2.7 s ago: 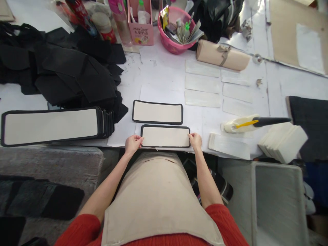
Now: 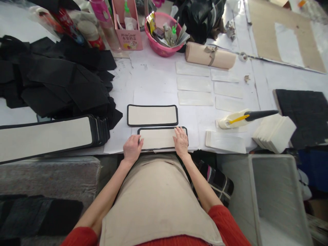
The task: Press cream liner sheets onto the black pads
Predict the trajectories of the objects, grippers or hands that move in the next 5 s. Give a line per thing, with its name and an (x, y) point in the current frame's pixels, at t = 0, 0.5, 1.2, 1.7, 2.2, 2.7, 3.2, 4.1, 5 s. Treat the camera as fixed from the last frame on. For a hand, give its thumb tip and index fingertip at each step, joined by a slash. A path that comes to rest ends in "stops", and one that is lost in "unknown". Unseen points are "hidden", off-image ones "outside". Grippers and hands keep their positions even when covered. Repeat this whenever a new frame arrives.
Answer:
cream liner sheet: (162, 139) (163, 139) (163, 139) (162, 139) (163, 139) (163, 139) (154, 116) stops
black pad: (162, 138) (162, 138) (162, 138) (162, 138) (163, 139) (163, 139) (154, 116) stops
left hand: (143, 139)/(142, 136) (155, 142)/(156, 131) (166, 146)/(167, 134) (151, 142)/(151, 130) (139, 140)/(137, 132) (140, 143)/(139, 142) (129, 119)/(126, 118) (157, 123)/(157, 119) (157, 122)/(156, 118)
right hand: (174, 136)/(174, 129) (157, 140)/(158, 129) unknown

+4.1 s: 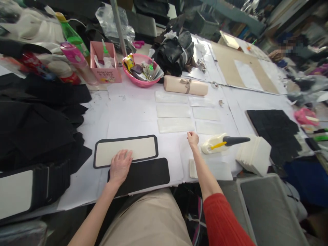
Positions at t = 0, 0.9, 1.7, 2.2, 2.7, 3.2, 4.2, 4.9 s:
cream liner sheet: (176, 125) (177, 125) (193, 154) (185, 227) (184, 223) (178, 193) (145, 188) (149, 194)
left hand: (131, 158)/(133, 153) (132, 157)/(132, 152) (136, 166)/(137, 164) (154, 186)/(152, 177) (153, 193)/(152, 186) (134, 187)/(136, 182) (111, 192)/(110, 191) (122, 188)/(121, 188)
right hand: (188, 133)/(187, 134) (195, 126)/(195, 126) (220, 150)/(219, 142) (228, 213)/(236, 206) (227, 213)/(234, 205) (224, 201)/(229, 195) (172, 193)/(175, 189) (183, 214)/(186, 211)

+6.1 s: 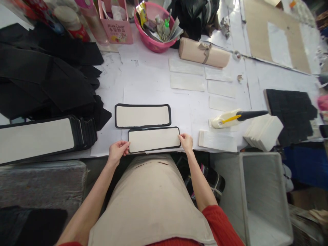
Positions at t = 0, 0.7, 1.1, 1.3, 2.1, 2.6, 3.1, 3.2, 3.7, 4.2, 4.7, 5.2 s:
left hand: (131, 142)/(128, 144) (132, 142)/(129, 144) (132, 141)/(129, 144) (132, 141)/(129, 144) (131, 141)/(129, 143) (131, 141)/(130, 143) (131, 141)/(129, 144) (131, 141)/(128, 143) (132, 143)/(129, 145) (144, 146)/(147, 137) (150, 148)/(151, 136) (144, 148)/(144, 136)
right hand: (179, 136)/(179, 137) (179, 135)/(179, 136) (179, 135)/(178, 136) (179, 135)/(178, 136) (178, 135)/(178, 137) (179, 135)/(178, 137) (179, 135)/(180, 136) (178, 135)/(181, 136) (179, 137)/(180, 139) (162, 140)/(162, 131) (152, 144)/(151, 133) (165, 142)/(168, 132)

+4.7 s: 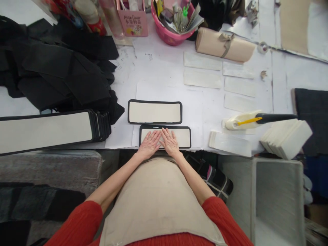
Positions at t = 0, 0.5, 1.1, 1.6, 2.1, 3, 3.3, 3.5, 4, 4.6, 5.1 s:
cream liner sheet: (165, 138) (164, 138) (163, 138) (165, 139) (177, 146) (176, 149) (178, 151) (175, 145) (165, 133) (155, 115) (156, 113)
black pad: (165, 137) (165, 137) (163, 139) (166, 140) (178, 146) (176, 149) (179, 151) (175, 144) (165, 133) (155, 115) (156, 113)
left hand: (159, 145)/(161, 134) (154, 144)/(155, 132) (144, 135)/(140, 129) (151, 136)/(150, 134) (159, 150)/(162, 148) (158, 150)/(162, 147) (157, 149)/(160, 146) (153, 146)/(154, 141) (143, 134)/(141, 131) (134, 108)/(133, 108) (135, 105)/(132, 105)
right hand: (161, 141)/(161, 131) (174, 140)/(178, 130) (174, 140)/(178, 130) (179, 140)/(185, 130) (172, 145)/(182, 128) (181, 136)/(179, 122) (176, 130)/(174, 121) (208, 131)/(205, 123) (197, 134)/(196, 130) (184, 116)/(182, 116) (183, 114)/(182, 114)

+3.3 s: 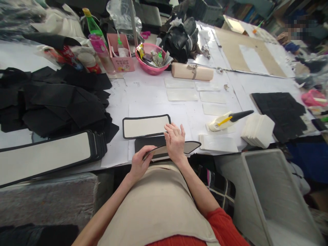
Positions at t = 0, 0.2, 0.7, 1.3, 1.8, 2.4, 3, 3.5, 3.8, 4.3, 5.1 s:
cream liner sheet: (171, 150) (167, 147) (158, 139) (147, 127) stops
black pad: (171, 149) (167, 145) (158, 139) (147, 127) stops
cream liner sheet: (182, 94) (182, 94) (182, 94) (182, 94) (182, 94) (182, 94) (182, 94) (184, 95) (196, 88) (203, 118) (183, 130)
left hand: (153, 153)/(155, 150) (148, 150)/(149, 147) (138, 142)/(137, 141) (128, 124)/(127, 124) (129, 122)/(126, 122) (149, 132)/(148, 127) (150, 134)/(152, 125) (151, 134)/(151, 128) (150, 132)/(150, 128) (165, 144)/(164, 141) (152, 142)/(150, 140)
right hand: (165, 133)/(163, 127) (191, 130)/(188, 125) (185, 137)/(185, 135) (172, 125)/(171, 126) (171, 124)/(171, 124) (190, 109)/(188, 111) (199, 97)/(199, 98) (198, 95)/(200, 95) (208, 88)/(211, 89) (226, 114)/(231, 115) (217, 132)/(220, 130)

